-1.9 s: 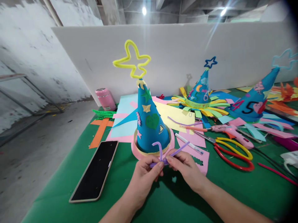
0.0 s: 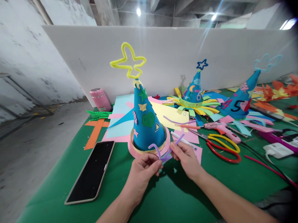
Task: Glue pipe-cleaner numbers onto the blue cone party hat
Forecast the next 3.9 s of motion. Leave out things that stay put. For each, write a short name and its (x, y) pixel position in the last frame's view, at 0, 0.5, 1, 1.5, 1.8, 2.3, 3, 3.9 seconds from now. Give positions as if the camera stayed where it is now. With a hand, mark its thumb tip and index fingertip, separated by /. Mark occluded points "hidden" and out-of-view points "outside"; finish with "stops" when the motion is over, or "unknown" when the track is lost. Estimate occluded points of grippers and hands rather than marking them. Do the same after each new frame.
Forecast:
purple pipe cleaner number: (160, 157) (166, 160) (169, 165) (162, 159) (162, 158) (156, 155) (157, 158) (157, 158)
scissors with red and yellow handles: (215, 144) (215, 144) (215, 144) (216, 143) (215, 142) (226, 159) (202, 180) (199, 194)
left hand: (163, 161)/(160, 164) (166, 166)/(163, 167) (161, 171)/(170, 167) (162, 163)/(160, 165) (164, 162)/(160, 164) (158, 160)/(154, 161) (158, 163)/(155, 165) (158, 163)/(157, 167)
right hand: (172, 144)/(174, 157) (170, 143)/(170, 154) (177, 147)/(172, 152) (229, 149)/(224, 141) (223, 148)/(220, 142) (228, 169)/(222, 151) (203, 195)/(192, 167) (206, 214)/(190, 187)

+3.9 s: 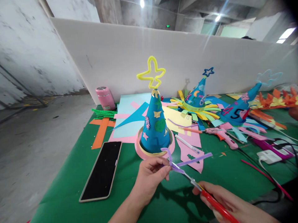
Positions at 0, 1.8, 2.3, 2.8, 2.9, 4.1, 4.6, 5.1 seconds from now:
purple pipe cleaner number: (171, 162) (180, 160) (191, 152) (188, 157) (187, 158) (167, 156) stops
scissors with red and yellow handles: (205, 194) hidden (222, 186) (223, 164) (221, 162) (215, 155) stops
left hand: (172, 167)/(170, 170) (181, 163)/(179, 166) (193, 153)/(190, 157) (189, 158)/(188, 162) (189, 159)/(187, 163) (171, 159)/(170, 167) (169, 157)/(168, 169) (171, 161)/(170, 172)

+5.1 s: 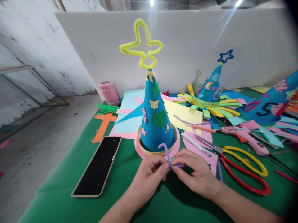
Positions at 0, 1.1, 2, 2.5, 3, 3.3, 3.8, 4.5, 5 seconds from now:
purple pipe cleaner number: (168, 158) (170, 155) (169, 156) (167, 156) (173, 163) (177, 175) (175, 172) (175, 179) (175, 181)
left hand: (170, 163)/(169, 176) (170, 167)/(173, 169) (171, 164)/(170, 173) (170, 163)/(169, 170) (176, 169)/(173, 177) (181, 181)/(176, 191) (180, 179)/(173, 186) (180, 187)/(173, 190) (179, 191)/(174, 197)
right hand: (175, 169)/(170, 166) (174, 165)/(173, 165) (175, 166)/(172, 163) (176, 163)/(180, 171) (177, 159)/(177, 165) (176, 163)/(181, 174) (178, 172)/(176, 173) (176, 175)/(173, 176) (174, 179)/(173, 177)

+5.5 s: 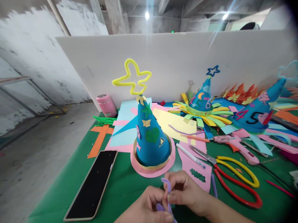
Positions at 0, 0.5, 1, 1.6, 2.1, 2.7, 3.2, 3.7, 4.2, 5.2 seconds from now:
purple pipe cleaner number: (169, 199) (160, 174) (157, 183) (166, 200) (169, 188) (163, 178) (171, 193) (173, 198) (175, 196) (167, 187)
left hand: (172, 219)/outside (164, 180)/(161, 189) (151, 171)/(154, 171) (161, 181)/(165, 186) (163, 182)/(166, 182) (167, 189)/(170, 193) (170, 193)/(170, 201) (171, 197)/(171, 204) (170, 196)/(173, 202) (166, 191)/(169, 195)
right hand: (168, 201)/(167, 197) (167, 183)/(162, 180) (165, 186)/(164, 192) (164, 182)/(168, 193) (168, 174)/(174, 184) (166, 177)/(170, 186) (170, 168)/(164, 169) (186, 153)/(185, 160) (205, 178)/(199, 168) (232, 186)/(223, 170)

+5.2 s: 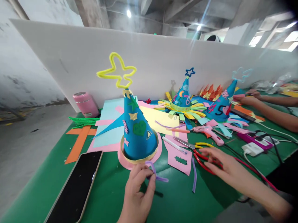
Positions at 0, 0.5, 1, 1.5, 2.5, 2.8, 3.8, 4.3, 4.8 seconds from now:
purple pipe cleaner number: (155, 173) (152, 171) (151, 174) (151, 173) (146, 171) (144, 176) stops
pink hot glue gun: (208, 132) (209, 132) (206, 131) (218, 126) (182, 143) (180, 148) (194, 156) (194, 158) (193, 159)
left hand: (154, 177)/(157, 179) (152, 173)/(153, 177) (152, 172)/(151, 179) (151, 171)/(150, 180) (145, 166)/(146, 173) (143, 170)/(145, 177) stops
right hand: (206, 163)/(199, 152) (216, 141)/(215, 136) (212, 136)/(212, 134) (219, 133)/(217, 134) (188, 155)/(181, 150) (185, 162)/(181, 159) (196, 177)/(194, 164) (197, 179)/(192, 163) (198, 179)/(191, 161)

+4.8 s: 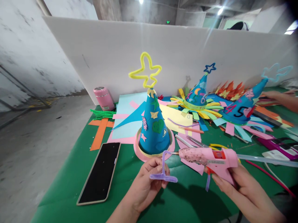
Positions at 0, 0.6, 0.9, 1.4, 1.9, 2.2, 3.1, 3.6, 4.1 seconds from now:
pink hot glue gun: (213, 160) (206, 158) (208, 157) (212, 159) (209, 159) (209, 158) (206, 158) (208, 163) (208, 161)
right hand: (216, 179)/(208, 161) (208, 176)/(202, 160) (210, 174)/(203, 159) (213, 177)/(207, 160) (212, 176)/(206, 160) (212, 175)/(205, 158) (210, 175)/(203, 162) (212, 182)/(205, 165) (210, 180)/(204, 164)

